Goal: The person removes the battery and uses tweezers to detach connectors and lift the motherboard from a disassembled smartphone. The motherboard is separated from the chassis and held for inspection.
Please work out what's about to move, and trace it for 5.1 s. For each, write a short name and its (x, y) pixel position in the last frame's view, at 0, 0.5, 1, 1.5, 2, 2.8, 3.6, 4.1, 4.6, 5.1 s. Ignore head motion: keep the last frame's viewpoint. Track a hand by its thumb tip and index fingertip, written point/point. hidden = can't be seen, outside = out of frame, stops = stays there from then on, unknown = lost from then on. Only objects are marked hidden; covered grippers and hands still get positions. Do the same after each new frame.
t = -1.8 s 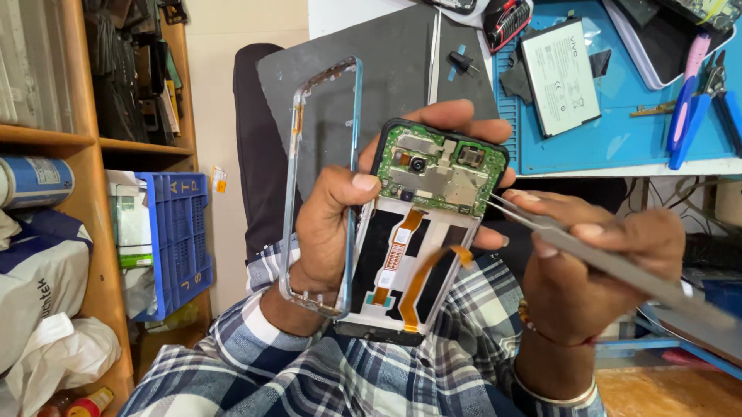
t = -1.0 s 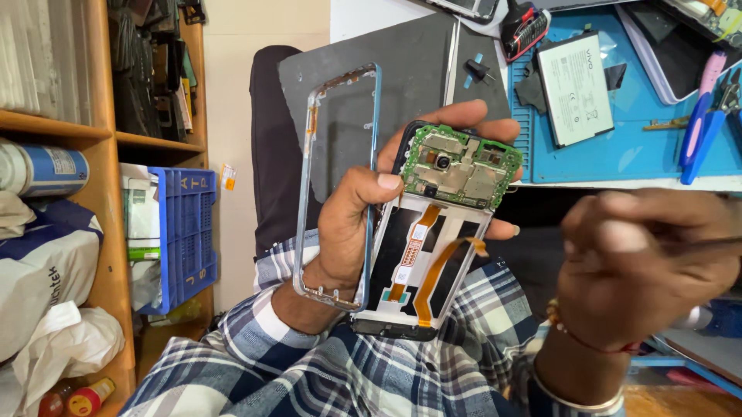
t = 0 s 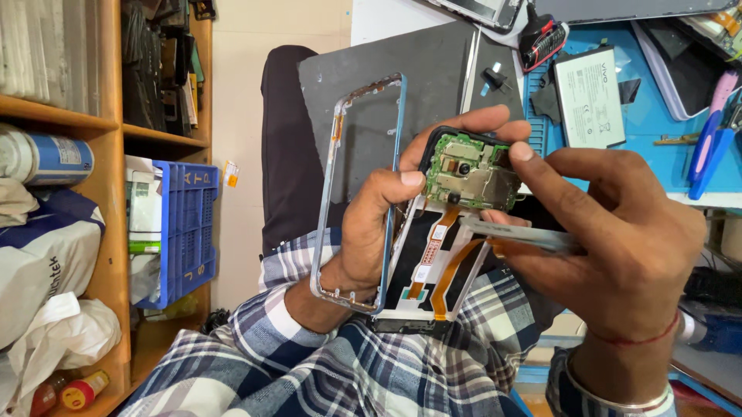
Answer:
opened phone chassis with orange flex cables: (445, 234) (447, 235) (453, 238) (458, 239) (459, 240) (468, 246) (475, 252) (478, 254) (466, 254) (466, 252)
green motherboard: (474, 173) (479, 177) (482, 178) (478, 177) (480, 183) (488, 192) (492, 201) (496, 213) (488, 197) (482, 185)
light blue outer phone frame: (359, 195) (361, 195) (364, 197) (367, 203) (364, 201) (371, 206) stops
metal tweezers: (533, 236) (518, 245) (514, 243) (503, 230) (503, 249) (510, 276) (502, 315) (514, 335) (516, 313) (537, 305)
left hand: (413, 177)/(490, 126) (416, 182)/(490, 129) (421, 181)/(491, 126) (436, 172)/(494, 130) (423, 154)/(495, 130) (426, 169)/(503, 137) (425, 158)/(511, 143) (423, 153)/(517, 135) (422, 146)/(505, 134) (419, 145)/(497, 136)
right hand: (479, 222)/(519, 151) (484, 217)/(512, 165) (487, 225)/(508, 168) (485, 216)/(504, 165) (501, 216)/(514, 186) (503, 223)/(513, 201) (509, 249)/(518, 232) (516, 260)/(529, 240) (507, 245)/(522, 225) (504, 245)/(521, 225)

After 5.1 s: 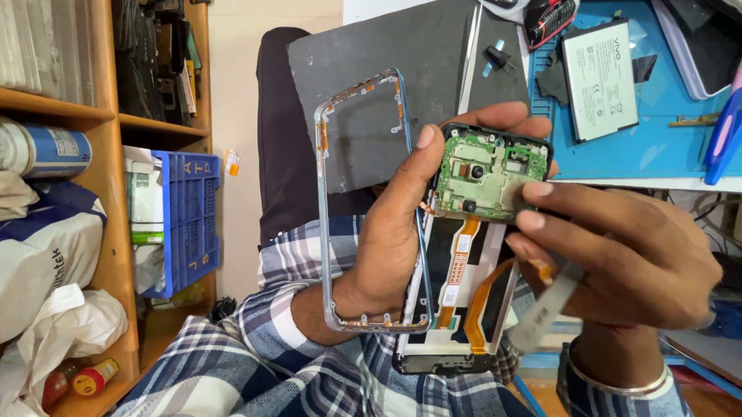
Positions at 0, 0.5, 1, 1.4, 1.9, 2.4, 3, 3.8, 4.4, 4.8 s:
opened phone chassis with orange flex cables: (473, 248) (486, 260) (483, 255) (484, 255) (486, 255) (483, 257) (489, 260) (493, 261) (494, 266) (503, 272)
green motherboard: (490, 176) (515, 202) (508, 196) (519, 194) (511, 191) (510, 194) (520, 199) (513, 200) (516, 207) (524, 219)
light blue outer phone frame: (371, 206) (385, 208) (382, 203) (381, 202) (382, 207) (389, 215) (393, 218) (395, 221) (382, 210) (382, 212)
metal tweezers: (550, 305) (707, 139) (643, 226) (665, 235) (585, 244) (575, 249) (588, 259) (557, 250) (687, 190) (714, 198)
left hand: (422, 133)/(507, 122) (451, 139)/(547, 135) (440, 137)/(538, 135) (444, 138)/(535, 143) (446, 146)/(536, 138) (461, 174)/(539, 146) (460, 163)/(553, 140) (476, 178)/(542, 149) (486, 205)/(546, 141) (499, 207)/(552, 141)
right hand: (514, 240)/(532, 218) (595, 158)/(601, 154) (511, 241)/(583, 158) (518, 231)/(598, 157) (518, 235)/(579, 160) (515, 240)/(577, 165) (525, 238)/(588, 166) (527, 248)/(573, 165) (574, 193)/(598, 168) (585, 202)/(590, 197)

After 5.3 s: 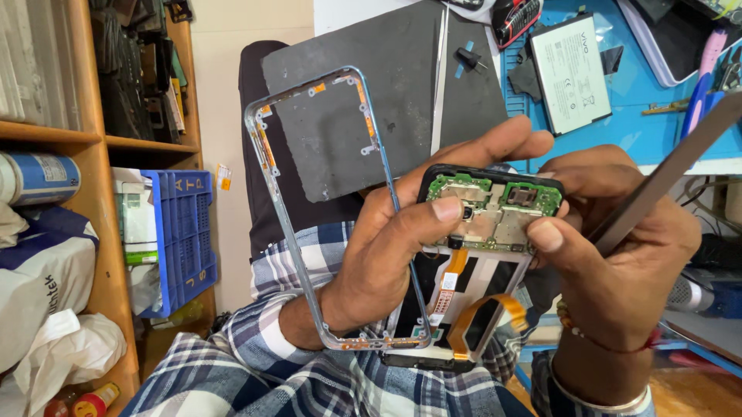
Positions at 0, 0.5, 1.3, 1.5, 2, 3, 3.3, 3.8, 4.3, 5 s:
opened phone chassis with orange flex cables: (467, 269) (456, 263) (439, 252) (440, 252) (439, 251) (438, 251) (448, 266) (445, 267) (418, 257) (382, 198)
green motherboard: (489, 213) (475, 207) (460, 191) (460, 191) (460, 194) (456, 202) (470, 214) (473, 217) (443, 211) (394, 161)
light blue outer phone frame: (336, 212) (336, 219) (346, 217) (347, 216) (347, 211) (346, 209) (356, 213) (356, 221) (328, 216) (291, 157)
metal tweezers: (659, 182) (645, 204) (574, 258) (574, 260) (524, 336) (548, 290) (673, 309) (675, 129) (669, 200) (569, 97)
left hand: (449, 202)/(501, 141) (443, 199)/(498, 141) (379, 138)/(485, 153) (380, 137)/(486, 151) (377, 130)/(479, 140) (380, 124)/(473, 137) (400, 129)/(491, 150) (402, 142)/(489, 167) (374, 122)/(472, 133) (327, 91)/(412, 88)
right hand: (537, 218)/(552, 187) (509, 224)/(560, 152) (471, 223)/(524, 175) (472, 225)/(522, 180) (475, 236)/(503, 221) (482, 234)/(530, 184) (614, 252)/(618, 196) (658, 202)/(643, 171) (608, 165)/(608, 137) (517, 123)/(542, 177)

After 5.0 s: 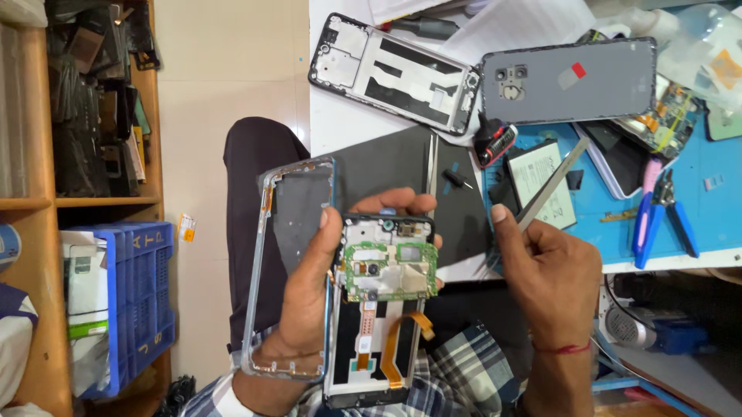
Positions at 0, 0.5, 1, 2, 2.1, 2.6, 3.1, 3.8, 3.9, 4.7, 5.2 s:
opened phone chassis with orange flex cables: (380, 310) (371, 298) (376, 291) (371, 313) (377, 315) (384, 315) (325, 352) (322, 334) (337, 337) (383, 346) (406, 356)
green motherboard: (391, 271) (381, 265) (385, 260) (384, 277) (389, 279) (394, 272) (330, 310) (326, 292) (342, 295) (394, 303) (424, 321)
light blue outer phone frame: (290, 269) (279, 255) (281, 252) (282, 268) (288, 271) (292, 271) (235, 321) (242, 300) (256, 301) (293, 309) (317, 314)
metal tweezers: (545, 195) (511, 213) stops
bare silver and black phone midframe: (394, 74) (394, 74) (381, 83) (503, 137) (537, 156) (580, 284) (384, 236) (358, 247) stops
left hand: (326, 205)/(407, 197) (329, 200)/(405, 203) (332, 199)/(405, 202) (328, 214)/(404, 210) (332, 216)/(409, 211) (332, 214)/(413, 200) (246, 250)/(343, 228) (252, 239)/(338, 219) (266, 242)/(355, 222) (323, 241)/(409, 239) (355, 243)/(438, 256)
right hand: (499, 214)/(522, 263) (506, 163)/(532, 171) (444, 153)/(470, 55) (577, 199)/(590, 137) (620, 203)/(607, 169) (642, 220)/(651, 199) (415, 160)/(421, 137) (561, 240)/(571, 229) (559, 231)/(572, 227) (422, 357)/(451, 279) (434, 362)/(474, 298)

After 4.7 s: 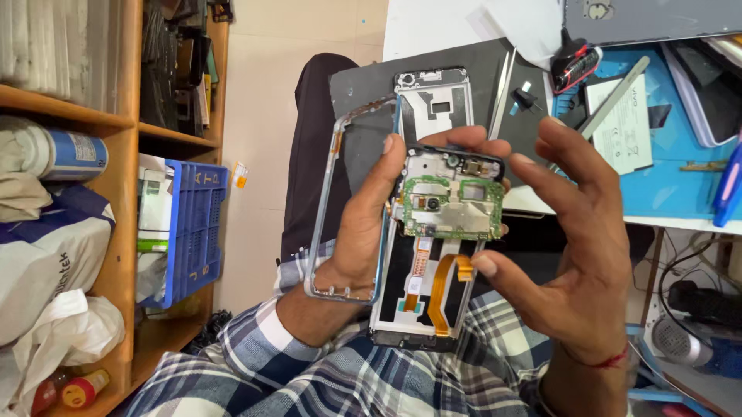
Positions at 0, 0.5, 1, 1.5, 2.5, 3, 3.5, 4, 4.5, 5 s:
opened phone chassis with orange flex cables: (436, 248) (457, 261) (460, 263) (457, 265) (457, 274) (458, 275) (454, 279) stops
green motherboard: (452, 207) (484, 218) (486, 207) (479, 210) (481, 218) (480, 221) stops
light blue outer phone frame: (354, 202) (375, 213) (379, 218) (377, 219) (376, 224) (374, 226) (372, 228) (374, 235) stops
left hand: (391, 138)/(476, 145) (421, 144)/(503, 164) (418, 147)/(502, 170) (419, 150)/(500, 178) (452, 202)/(506, 189) (451, 204)/(512, 189) (451, 212)/(512, 199) (440, 193)/(511, 195) (425, 180)/(503, 196) (434, 196)/(510, 190)
right hand: (479, 252)/(522, 170) (488, 261)/(542, 193) (486, 247)/(541, 195) (479, 250)/(531, 195) (483, 256)/(531, 193) (483, 261)/(523, 215) (480, 264)/(526, 214) (484, 252)/(515, 227) (491, 254)/(504, 239) (493, 253)/(508, 238)

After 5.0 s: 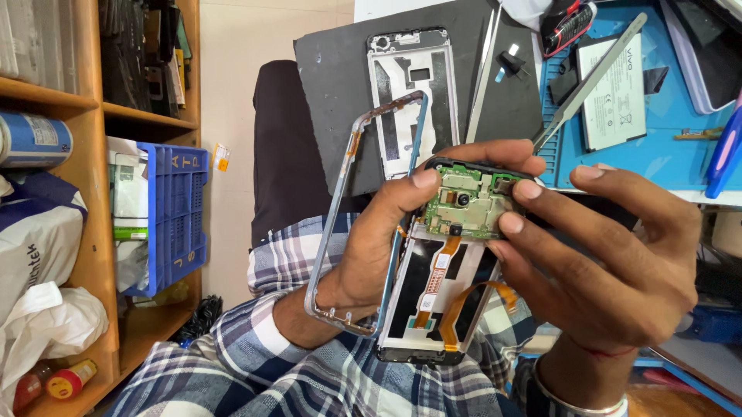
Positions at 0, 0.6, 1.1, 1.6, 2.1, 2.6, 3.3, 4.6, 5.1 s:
opened phone chassis with orange flex cables: (448, 259) (447, 257) (454, 260) (454, 260) (454, 260) (455, 258) (447, 257) (441, 233) (446, 242)
green motherboard: (478, 203) (475, 200) (481, 202) (481, 205) (482, 203) (484, 204) (476, 200) (452, 176) (460, 179)
light blue outer phone frame: (368, 215) (365, 210) (364, 206) (370, 213) (364, 199) (367, 202) (373, 206) (359, 196) (362, 194)
left hand: (427, 170)/(510, 162) (431, 175)/(513, 148) (434, 176)/(519, 149) (435, 196)/(509, 170) (440, 186)/(501, 157) (440, 187)/(504, 156) (419, 184)/(512, 143) (399, 166)/(479, 121) (400, 167)/(491, 119)
right hand: (491, 230)/(508, 214) (493, 232)/(519, 211) (490, 240)/(530, 202) (493, 242)/(527, 199) (492, 245)/(531, 199) (470, 245)/(522, 178) (470, 240)/(497, 200) (446, 244)/(461, 233) (504, 214)/(521, 193)

